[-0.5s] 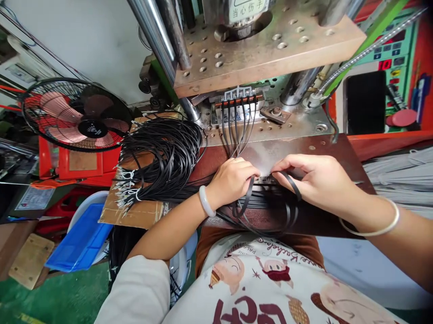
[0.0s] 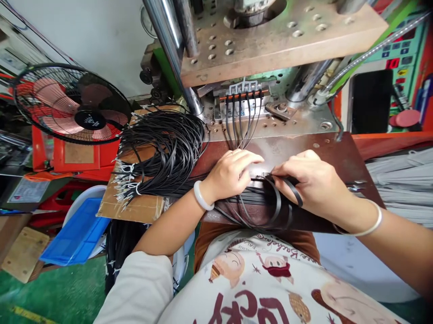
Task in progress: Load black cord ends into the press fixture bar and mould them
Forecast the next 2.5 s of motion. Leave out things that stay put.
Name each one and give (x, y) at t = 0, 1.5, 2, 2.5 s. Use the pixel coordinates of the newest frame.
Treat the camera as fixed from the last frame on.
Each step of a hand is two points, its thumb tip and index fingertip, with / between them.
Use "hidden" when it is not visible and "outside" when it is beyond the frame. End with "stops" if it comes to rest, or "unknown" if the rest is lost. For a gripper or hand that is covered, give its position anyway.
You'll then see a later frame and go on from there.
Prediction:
slotted metal fixture bar: (262, 178) (287, 176) stops
slotted metal fixture bar: (242, 95) (260, 117) (262, 129) (263, 139)
bunch of flat black cords: (238, 131) (262, 153) (275, 129) (216, 67)
bunch of flat black cords: (267, 209) (292, 205) stops
left hand: (247, 170)/(262, 165) (230, 130)/(222, 134) (282, 102)/(302, 118) (232, 88)/(233, 76)

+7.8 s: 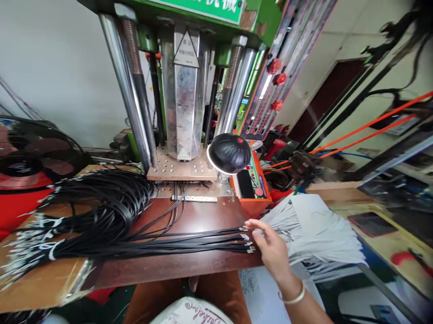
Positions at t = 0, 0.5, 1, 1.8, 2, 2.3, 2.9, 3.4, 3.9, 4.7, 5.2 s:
slotted metal fixture bar: (194, 198) (194, 198) (194, 198) (194, 198) (194, 198) (194, 198) (194, 198) (194, 198) (220, 203) (193, 225) (199, 219)
bunch of flat black cords: hidden hidden hidden hidden hidden hidden (216, 226) (209, 221) (198, 217) (181, 211) (183, 212)
right hand: (254, 226)/(248, 219) (236, 185)/(253, 181) (229, 186)/(236, 183) (241, 239)/(239, 229) (242, 239)/(240, 230) (243, 242)/(240, 233) (232, 248)/(233, 229) (228, 234)/(226, 216) (199, 207)/(195, 199) (205, 226)/(204, 224) (208, 217)/(205, 201)

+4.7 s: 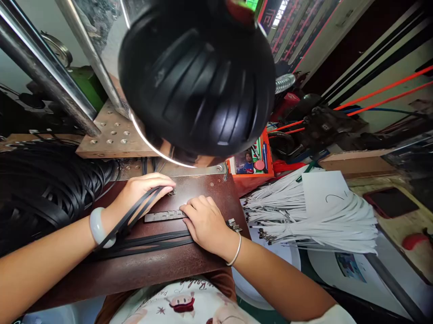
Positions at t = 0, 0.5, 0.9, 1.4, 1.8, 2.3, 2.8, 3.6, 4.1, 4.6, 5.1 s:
slotted metal fixture bar: (169, 215) (172, 213) (173, 214) (173, 214) (172, 213) (172, 214) (173, 214) (175, 213) (180, 215) stops
bunch of flat black cords: (135, 212) (135, 217) (134, 204) (146, 222) (144, 220) (146, 222) (149, 223) (159, 228) (160, 226) (155, 229) (157, 232)
left hand: (173, 190)/(176, 189) (172, 196)/(177, 193) (171, 188)/(170, 186) (167, 200)/(172, 197) (163, 202)/(170, 200) (166, 204)/(172, 201) (168, 205)/(174, 202) (169, 208)/(176, 205) (163, 202)/(171, 200) (162, 207)/(169, 204) (165, 206)/(170, 202)
right hand: (183, 219)/(182, 214) (183, 213)/(180, 191) (181, 199)/(181, 207) (178, 205)/(170, 204) (187, 200)/(179, 199) (187, 199)/(177, 199) (187, 199)/(176, 200) (186, 199)/(176, 199) (201, 208)/(192, 210) (189, 218)/(183, 219) (204, 215)/(192, 216)

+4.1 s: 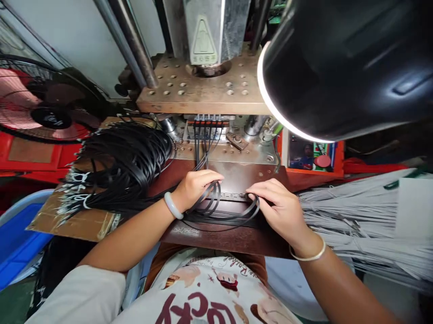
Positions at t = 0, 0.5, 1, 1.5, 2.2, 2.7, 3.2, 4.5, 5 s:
slotted metal fixture bar: (231, 196) (224, 194) (227, 196) (218, 197) (209, 206) hidden hidden hidden (212, 220)
bunch of flat black cords: (213, 202) (208, 203) (211, 205) (204, 204) (218, 220) (220, 225) (217, 221) (218, 226) (226, 221)
left hand: (216, 181)/(223, 181) (217, 185)/(223, 183) (220, 185)/(224, 182) (220, 183)/(223, 179) (214, 191)/(225, 196) (221, 201)/(224, 202) (217, 193)/(223, 193) (211, 197)/(215, 199) (170, 235)/(192, 199)
right hand: (254, 193)/(244, 193) (240, 200)/(233, 200) (256, 200)/(244, 198) (252, 205)/(235, 201) (234, 192)/(230, 195) (228, 197)/(227, 201) (224, 197)/(223, 197) (233, 198)/(228, 192) (280, 214)/(276, 216)

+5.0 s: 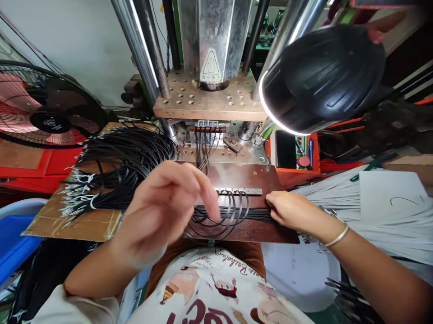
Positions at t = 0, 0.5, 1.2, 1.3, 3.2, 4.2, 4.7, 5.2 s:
slotted metal fixture bar: (208, 129) (208, 129) (208, 129) (208, 129) (236, 159) (230, 161) stops
slotted metal fixture bar: (234, 192) (220, 190) (223, 184) (225, 183) (231, 190) (230, 191) (211, 129) (209, 134)
bunch of flat black cords: (204, 155) (204, 155) (204, 155) (204, 155) (222, 175) hidden hidden hidden
bunch of flat black cords: (229, 216) (229, 216) (229, 216) (229, 216) (229, 216) (229, 216) (200, 164) (198, 167)
left hand: (202, 206)/(217, 179) (73, 200)/(147, 141) (138, 155)/(163, 153) (139, 156)/(163, 153) (226, 147)/(226, 165) (96, 117)/(82, 129) (193, 132)/(196, 134) (194, 141)/(206, 133)
right hand: (274, 207)/(271, 208) (254, 189)/(248, 191) (255, 194)/(248, 192) (253, 195)/(247, 193) (305, 222)/(306, 222) (251, 189)/(250, 189) unknown

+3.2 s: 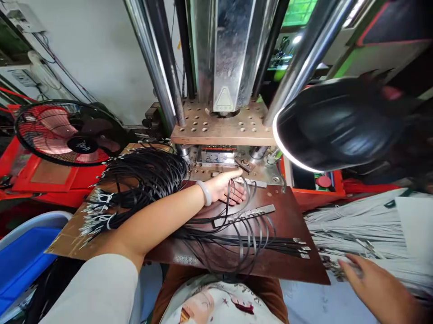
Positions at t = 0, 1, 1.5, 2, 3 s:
slotted metal fixture bar: (244, 215) (243, 216) (221, 151) (219, 155) (217, 150)
bunch of flat black cords: (249, 243) (249, 243) (211, 186) (208, 188) (213, 183)
left hand: (237, 169)/(238, 188) (120, 147)/(108, 159) (204, 154)/(206, 155) (204, 162)/(216, 154) (162, 248)/(164, 238)
right hand: (334, 257)/(334, 257) (266, 215)/(265, 214) unknown

